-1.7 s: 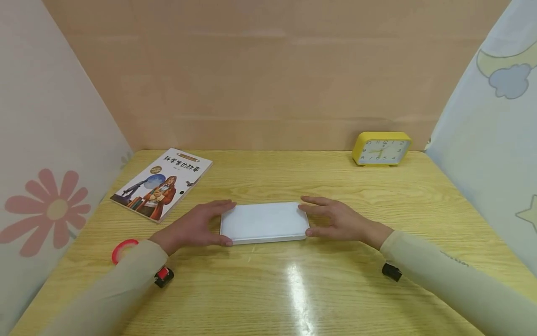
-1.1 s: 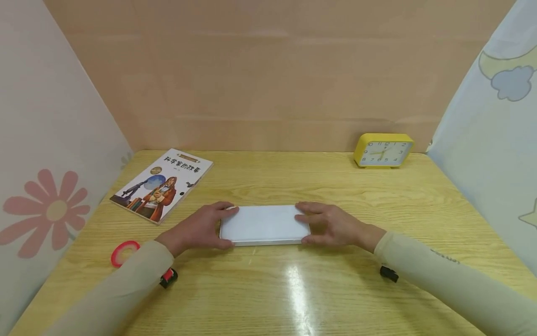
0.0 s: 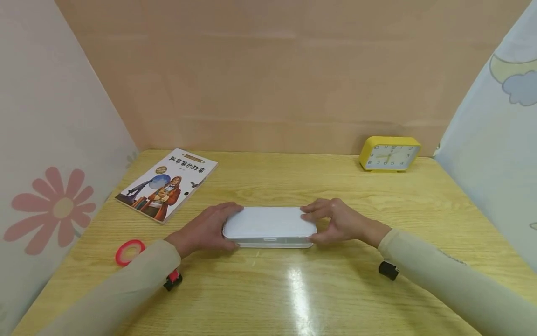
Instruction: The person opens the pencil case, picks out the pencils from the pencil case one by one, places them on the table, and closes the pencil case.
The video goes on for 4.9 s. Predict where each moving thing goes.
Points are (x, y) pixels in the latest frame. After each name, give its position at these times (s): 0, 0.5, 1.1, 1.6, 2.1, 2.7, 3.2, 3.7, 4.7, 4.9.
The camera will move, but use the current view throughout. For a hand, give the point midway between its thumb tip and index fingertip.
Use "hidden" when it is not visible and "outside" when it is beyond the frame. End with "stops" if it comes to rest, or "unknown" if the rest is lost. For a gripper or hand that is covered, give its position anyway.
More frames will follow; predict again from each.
white pencil case: (269, 227) (269, 226) (269, 224) (270, 216) stops
left hand: (244, 229) (242, 224) (237, 222) (238, 217) (239, 217) stops
right hand: (309, 230) (311, 215) (312, 201) (308, 193) (308, 195) (307, 198) (315, 196) (313, 217) (304, 222) (306, 221)

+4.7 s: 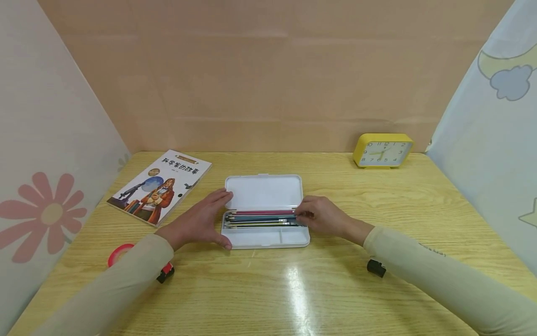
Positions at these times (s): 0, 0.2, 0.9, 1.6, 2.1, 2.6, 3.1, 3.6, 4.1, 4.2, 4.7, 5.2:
teal striped pencil: (265, 217) (266, 216) (277, 215) (317, 209) (341, 209) stops
right hand: (300, 221) (301, 220) (312, 217) (354, 213) (376, 214) (380, 215) (379, 212) (372, 206) (333, 215) (326, 217) (303, 225) (296, 224)

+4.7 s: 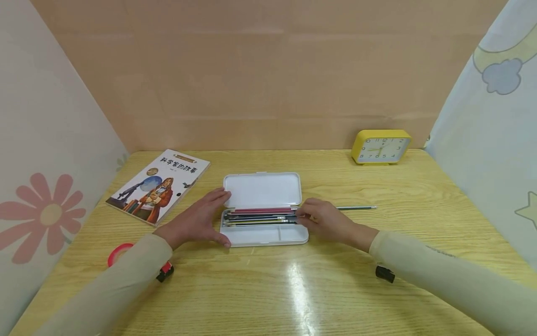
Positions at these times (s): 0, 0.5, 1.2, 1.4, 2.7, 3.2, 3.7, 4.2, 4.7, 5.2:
dark blue striped pencil: hidden hidden (260, 219) (259, 219) (273, 220) (303, 220) (332, 215) (342, 215) stops
right hand: (301, 222) (294, 222) (287, 223) (287, 223) (311, 221) (340, 223) (366, 220) (378, 218) stops

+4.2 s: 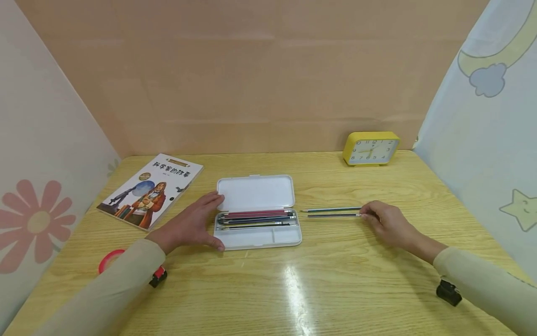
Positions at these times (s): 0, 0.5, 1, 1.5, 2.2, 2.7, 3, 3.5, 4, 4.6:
right hand: (369, 218) (366, 218) (366, 218) (366, 214) (328, 222) (306, 224) (300, 226) (296, 228) stops

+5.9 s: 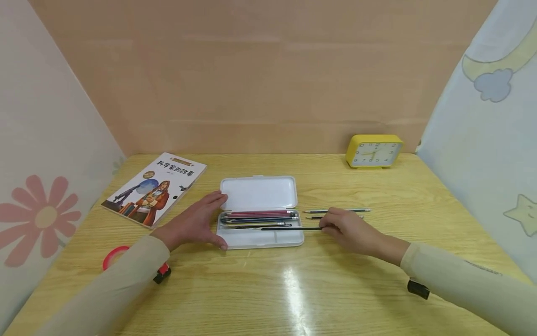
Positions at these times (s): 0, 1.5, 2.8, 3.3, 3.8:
black pencil: (292, 229) (339, 224) stops
right hand: (327, 234) (374, 227) (361, 220) (331, 231) (310, 231)

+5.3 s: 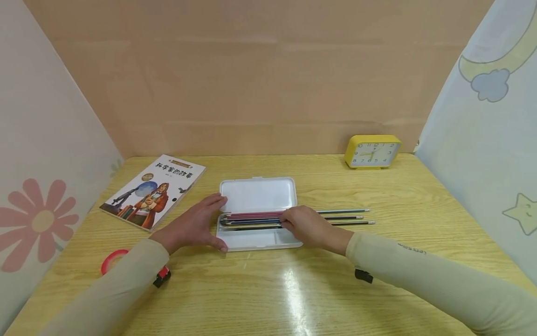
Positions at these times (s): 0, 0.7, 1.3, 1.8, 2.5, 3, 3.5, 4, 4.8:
yellow striped pencil: (255, 227) (256, 227) (261, 224) (280, 223) (325, 222) (338, 226) (339, 230) stops
right hand: (287, 229) (284, 227) (292, 222) (315, 223) (359, 226) (374, 230) (375, 232) (374, 232) (349, 225)

